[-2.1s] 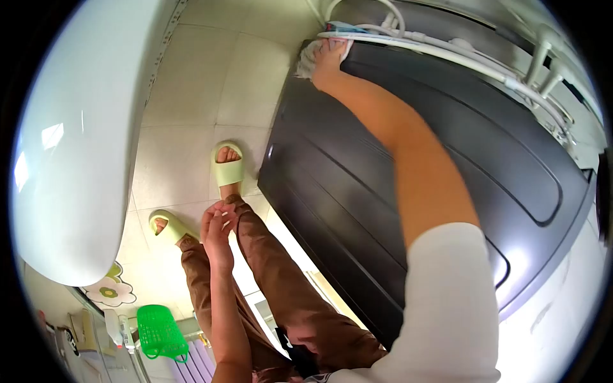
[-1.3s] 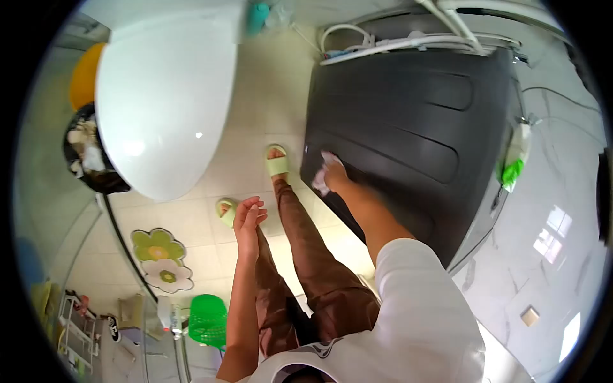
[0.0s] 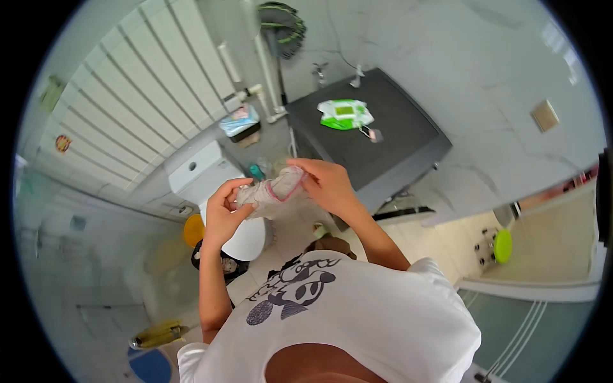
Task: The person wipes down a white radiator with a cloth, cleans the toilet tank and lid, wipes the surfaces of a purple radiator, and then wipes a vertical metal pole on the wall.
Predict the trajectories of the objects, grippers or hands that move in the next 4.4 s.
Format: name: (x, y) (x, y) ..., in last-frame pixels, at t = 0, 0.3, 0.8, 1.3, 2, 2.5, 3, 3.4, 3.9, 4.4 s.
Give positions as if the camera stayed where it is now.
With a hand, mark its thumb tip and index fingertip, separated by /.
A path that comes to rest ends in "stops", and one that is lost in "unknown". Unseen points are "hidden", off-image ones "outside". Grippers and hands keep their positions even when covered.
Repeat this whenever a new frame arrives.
grey cloth with pink trim: (271, 189) (237, 188) (161, 62) (167, 8) (144, 9) outside (105, 54) (96, 62) (57, 125) (54, 124)
left hand: (253, 205)/(250, 185) (220, 200)/(215, 195) (137, 71)/(132, 65) (124, 14)/(122, 17) (85, 64)/(84, 56) (85, 68)/(83, 59) (69, 86)/(60, 86) unknown
right hand: (301, 179)/(291, 163) (260, 165)/(251, 159) (189, 31)/(186, 15) (146, 5)/outside (107, 33)/(119, 29) outside (81, 63)/(90, 55) (67, 81)/(74, 72) (38, 142)/(44, 137) (46, 139)/(49, 123)

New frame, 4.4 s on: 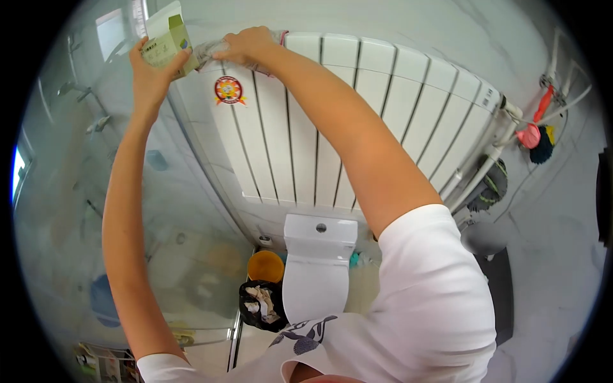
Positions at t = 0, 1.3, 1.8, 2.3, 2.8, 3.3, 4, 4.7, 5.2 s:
grey cloth with pink trim: (239, 55) (446, 157) (475, 103) (448, 190) (489, 104) (466, 121) (419, 189) (396, 176) (372, 159)
small light green carton: (168, 46) (359, 11) (360, 18) stops
left hand: (187, 49)/(149, 41) (379, 26)/outside (378, 54)/(364, 31) (372, 54)/(362, 37) (372, 56)/(363, 39) (370, 56)/(361, 40) (372, 55)/(362, 41) (367, 56)/(362, 43) (333, 56)/(331, 36)
right hand: (214, 59)/(231, 44) (442, 163)/(458, 147) (461, 106)/(472, 96) (456, 165)/(455, 169) (465, 111)/(486, 102) (459, 121)/(468, 109) (420, 171)/(418, 163) (391, 176)/(377, 175) (365, 160)/(349, 154)

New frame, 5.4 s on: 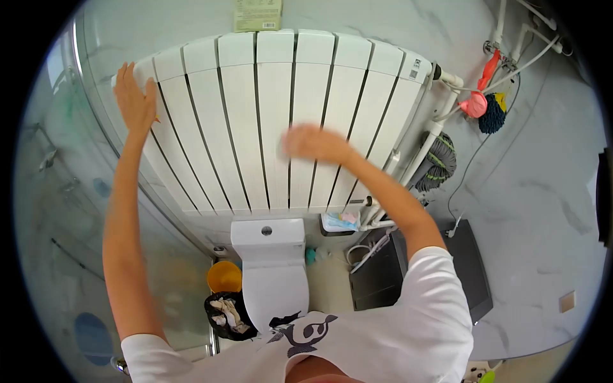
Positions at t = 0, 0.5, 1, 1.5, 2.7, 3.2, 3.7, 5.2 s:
grey cloth with pink trim: (292, 144) (254, 169) (228, 68) (203, 36) (132, 85) (173, 196) (154, 158) (212, 218)
left hand: (148, 76)/(134, 61) (148, 91)/(133, 64) (146, 96)/(132, 65) (147, 97)/(130, 64) (113, 185)/(107, 163) (134, 240)/(128, 225) (153, 255)/(151, 245) (171, 268)/(170, 260)
right hand: (299, 147)/(284, 146) (262, 174)/(248, 173) (227, 91)/(211, 69) (197, 62)/(185, 47) (134, 104)/(119, 100) (177, 198)/(167, 195) (161, 174)/(147, 170) (225, 220)/(221, 218)

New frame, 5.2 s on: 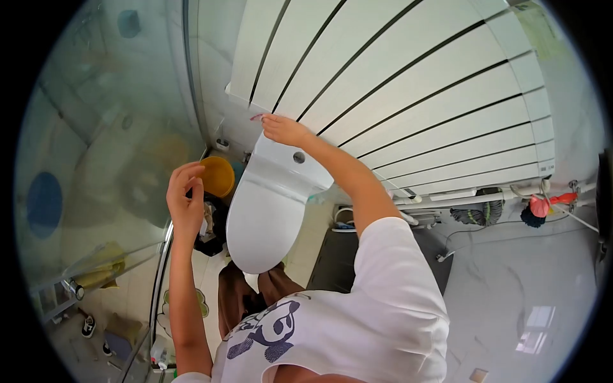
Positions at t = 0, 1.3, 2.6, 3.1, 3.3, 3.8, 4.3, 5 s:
grey cloth with pink trim: (261, 119) (451, 77) (354, 164) (499, 171) (463, 160) (399, 182) (457, 182) (460, 189)
left hand: (196, 179)/(202, 168) (276, 173)/(285, 163) (310, 202)/(317, 196) (334, 189)/(339, 185) (347, 200)/(351, 196) (342, 212)/(346, 209) (368, 211)/(372, 209) (411, 213)/(413, 210)
right hand: (275, 129)/(272, 125) (453, 69)/(465, 53) (359, 175)/(355, 170) (510, 159)/(520, 154) (456, 164)/(464, 159) (396, 182)/(400, 178) (453, 184)/(467, 182) (454, 190)/(463, 192)

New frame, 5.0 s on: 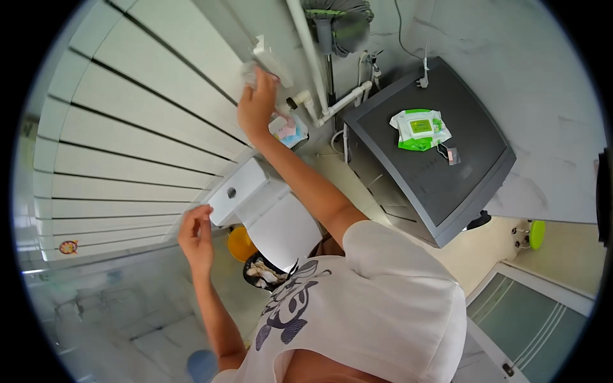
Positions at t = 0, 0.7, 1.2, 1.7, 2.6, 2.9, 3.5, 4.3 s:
grey cloth with pink trim: (250, 74) (259, 80) outside outside hidden outside (321, 74) (301, 91)
right hand: (248, 86)/(258, 67) (261, 81)/(260, 88) outside outside unknown

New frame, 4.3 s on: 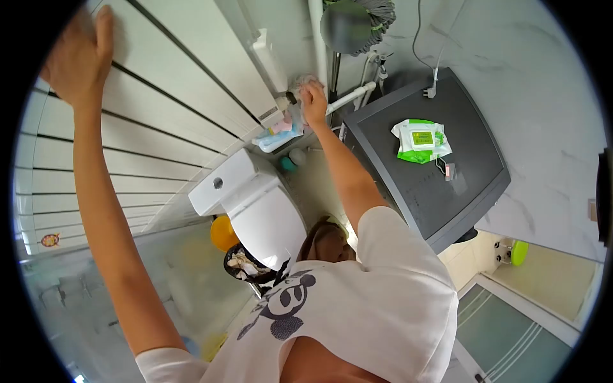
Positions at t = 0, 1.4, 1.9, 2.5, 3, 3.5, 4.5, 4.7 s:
grey cloth with pink trim: (304, 86) (358, 87) (348, 99) (309, 127) (300, 151) (244, 161) (211, 178) (191, 198)
right hand: (305, 91)/(304, 87) (365, 82)/(364, 84) (342, 98)/(344, 100) (315, 125)/(312, 125) (318, 146)/(309, 144) (243, 178)/(243, 166) (220, 188)/(213, 180) (200, 210)/(193, 206)

